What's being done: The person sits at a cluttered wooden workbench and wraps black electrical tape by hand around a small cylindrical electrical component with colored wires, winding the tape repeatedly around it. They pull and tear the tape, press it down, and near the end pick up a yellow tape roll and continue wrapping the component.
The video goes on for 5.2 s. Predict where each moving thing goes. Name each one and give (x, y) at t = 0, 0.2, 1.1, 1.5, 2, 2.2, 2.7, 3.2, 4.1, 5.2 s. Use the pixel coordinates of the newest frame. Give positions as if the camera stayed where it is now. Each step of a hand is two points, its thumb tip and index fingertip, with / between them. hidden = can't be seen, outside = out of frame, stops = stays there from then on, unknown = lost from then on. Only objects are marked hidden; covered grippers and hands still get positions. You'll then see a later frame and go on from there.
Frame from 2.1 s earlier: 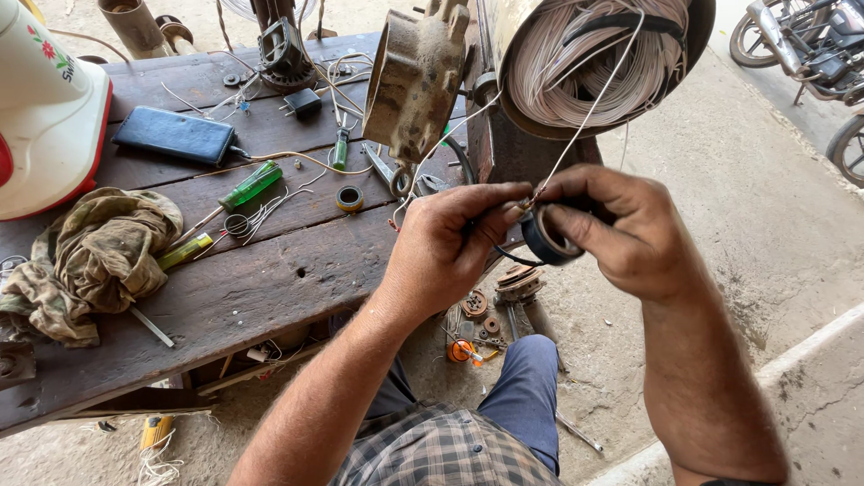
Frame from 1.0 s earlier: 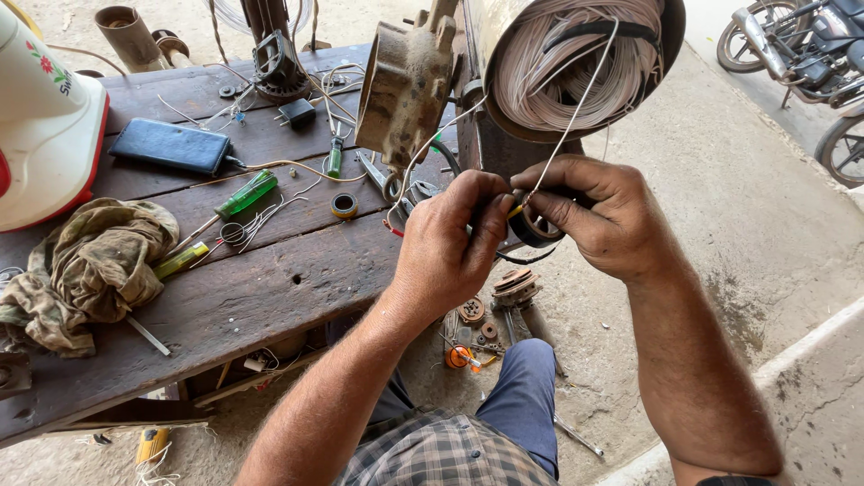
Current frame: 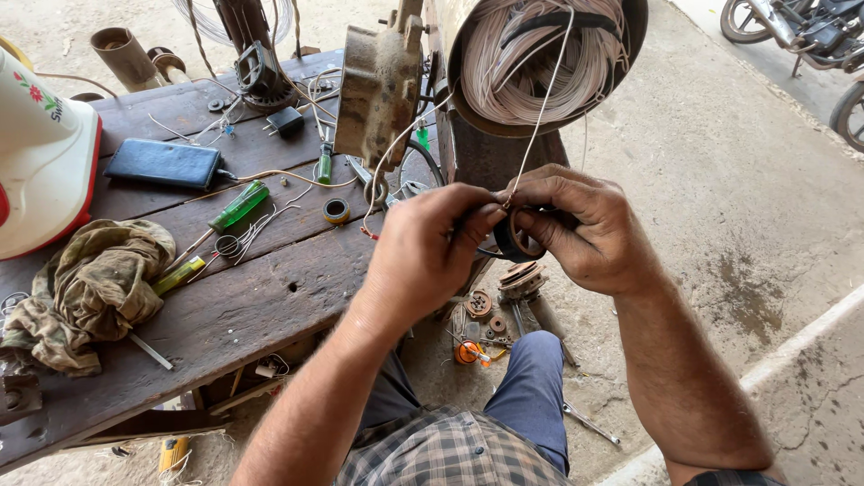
black electrical tape roll: (520, 235) (530, 238) (465, 186) (511, 223) (463, 219) (483, 223) (528, 233) (522, 217) (512, 186) (543, 214)
spliced yellow and white wire: (508, 204) (512, 199) (502, 195) (489, 204) (495, 198) (505, 186) (514, 195) (525, 181) (528, 188) (518, 186)
left hand: (495, 217)/(487, 208) (500, 215)/(493, 209) (486, 229)/(481, 222) (481, 222)/(474, 222) (473, 235)/(480, 227) (486, 227)/(484, 227) (484, 225)/(494, 196) (504, 221)/(495, 216) (507, 223)/(497, 227) (506, 206)/(502, 196)
right hand: (524, 218)/(514, 203) (533, 221)/(522, 202) (477, 190)/(510, 147) (501, 200)/(483, 189) (497, 234)/(494, 187) (505, 183)/(495, 157) (531, 207)/(511, 205) (488, 174)/(489, 148) (502, 188)/(509, 151) (531, 178)/(514, 181)

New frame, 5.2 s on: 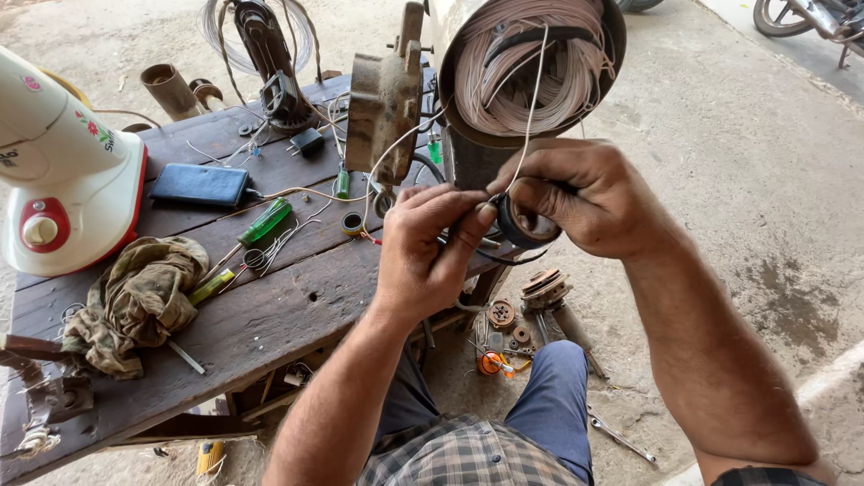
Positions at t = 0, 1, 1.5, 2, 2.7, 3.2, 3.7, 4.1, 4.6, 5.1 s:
black electrical tape roll: (528, 220) (523, 211) (485, 187) (531, 218) (519, 208) (546, 212) (501, 164) (497, 204) (468, 173) (508, 204)
spliced yellow and white wire: (502, 194) (504, 196) (516, 184) (503, 196) (513, 196) (509, 189) (529, 154) (516, 168) (483, 212) (482, 205)
left hand: (490, 214)/(488, 204) (492, 216)/(488, 208) (496, 219)/(489, 217) (494, 210)/(492, 207) (507, 215)/(503, 206) (496, 203)/(492, 191) (510, 210)/(504, 198) (495, 216)/(491, 191) (534, 264)/(524, 194) (517, 229)/(476, 162)
right hand: (513, 186)/(499, 189) (518, 186)/(497, 183) (516, 211)/(508, 182) (526, 192)/(508, 185) (503, 161)/(498, 150) (541, 174)/(522, 172) (516, 169)/(528, 175) (517, 269)/(503, 198) (497, 220)/(488, 159) (493, 192)/(504, 175)

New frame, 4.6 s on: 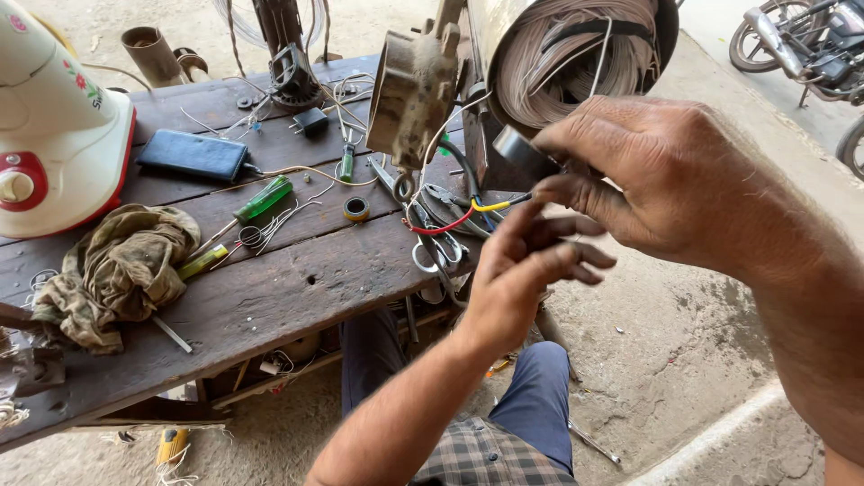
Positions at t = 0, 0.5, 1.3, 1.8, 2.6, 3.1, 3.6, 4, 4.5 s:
black electrical tape roll: (524, 154) (552, 190) (524, 161) (544, 194) (511, 153) (560, 214) (513, 196) (519, 177) (525, 225)
spliced yellow and white wire: (520, 198) (516, 192) (495, 187) (505, 188) (508, 195) (519, 201) (476, 207) (516, 202) (488, 210)
left hand: (571, 251)/(560, 184) (550, 217)/(514, 150) (515, 192)/(523, 163) (542, 201)/(531, 171) (515, 219)/(486, 144) (544, 210)/(539, 181) (501, 209)/(534, 222) (540, 244)/(501, 155) (524, 220)/(543, 222)
right hand: (547, 203)/(546, 142) (539, 178)/(550, 162) (562, 181)/(547, 145) (540, 167)/(549, 153) (536, 181)/(566, 162) (557, 198)/(544, 181) (557, 205)/(550, 177) (530, 189)/(562, 176) (565, 209)/(548, 187)

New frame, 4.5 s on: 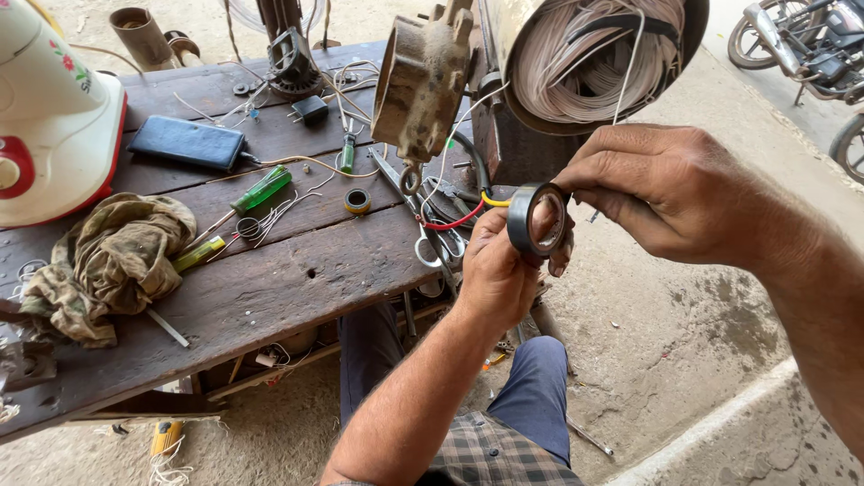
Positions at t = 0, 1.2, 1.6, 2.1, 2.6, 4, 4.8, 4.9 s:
black electrical tape roll: (539, 220) (527, 204) (543, 167) (522, 227) (542, 182) (545, 233) (542, 246) (540, 248)
spliced yellow and white wire: (502, 204) (490, 200) (536, 198) (547, 197) (538, 205) (555, 197) (553, 204) (551, 204)
left hand: (538, 215)/(557, 218) (507, 202)/(537, 224) (535, 225)/(519, 147) (522, 216)/(542, 231) (509, 224)/(524, 156) (555, 273)/(532, 241) (530, 213)/(548, 190) (526, 214)/(540, 196)
right hand: (585, 205)/(568, 182) (568, 220)/(562, 181) (550, 183)/(582, 183) (573, 215)/(561, 192) (550, 191)/(575, 187) (628, 162)/(652, 144) (547, 230)/(536, 228) (547, 230)/(534, 230)

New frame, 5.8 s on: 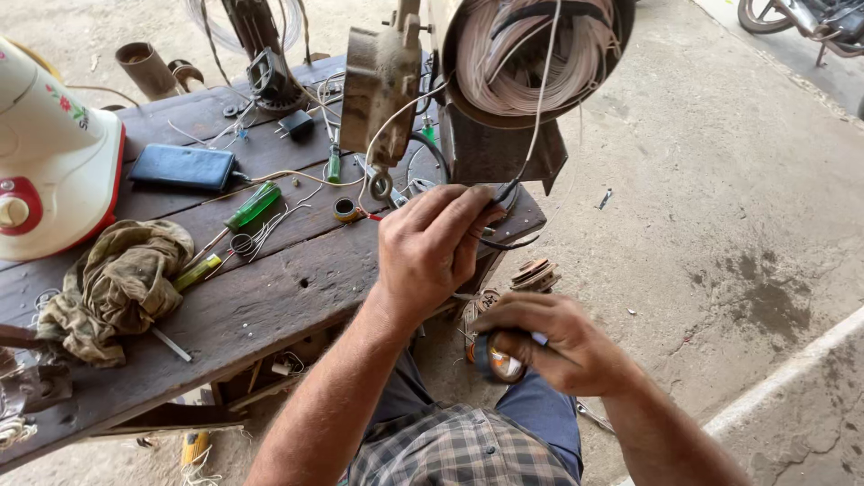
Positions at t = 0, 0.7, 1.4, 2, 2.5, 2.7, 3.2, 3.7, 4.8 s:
black electrical tape roll: (501, 355) (492, 297) (419, 252) (516, 168) (472, 192) (478, 197) (479, 216) (480, 221) (518, 194)
spliced yellow and white wire: (505, 194) (472, 180) stops
spliced red and white wire: (366, 213) (366, 213) (369, 223) (452, 156) (445, 190) (456, 190) (452, 208) (456, 215) (495, 189)
left hand: (491, 209)/(487, 190) (462, 298)/(464, 270) (390, 235)/(402, 212) (442, 167)/(457, 163) (433, 193)/(444, 161) (444, 193)/(449, 178) (442, 201)/(450, 197) (444, 216)/(451, 207) (467, 206)/(480, 201)
right hand: (494, 345)/(478, 328) (498, 286)/(494, 267) (424, 228)/(406, 217) (529, 151)/(508, 126) (471, 175)/(467, 151) (474, 182)/(469, 157) (478, 200)/(463, 177) (484, 211)/(458, 187) (518, 179)/(510, 154)

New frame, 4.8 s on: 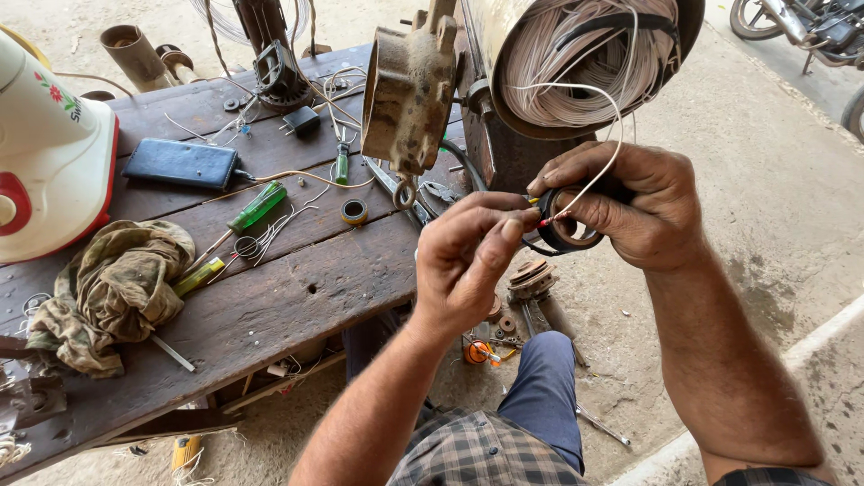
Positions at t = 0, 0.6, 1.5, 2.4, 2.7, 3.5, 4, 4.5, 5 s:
black electrical tape roll: (570, 219) (573, 248) (532, 176) (562, 245) (508, 245) (557, 261) (533, 200) (548, 267) (534, 195)
spliced red and white wire: (555, 217) (561, 210) (559, 205) (559, 208) (549, 211) (531, 218) (521, 222) (524, 217) (516, 207)
left hand: (517, 230)/(530, 225) (526, 225)/(532, 204) (518, 227)/(516, 218) (520, 225)/(531, 197) (519, 252)/(530, 213) (519, 222)/(524, 203) (516, 237)/(523, 237) (518, 225)/(518, 202) (511, 231)/(518, 225)
right hand: (570, 203)/(562, 176) (581, 228)/(564, 168) (505, 207)/(605, 147) (558, 306)/(559, 257) (538, 275)/(564, 240) (546, 233)/(540, 220) (521, 238)/(582, 160) (549, 239)/(539, 229) (515, 205)/(538, 164)

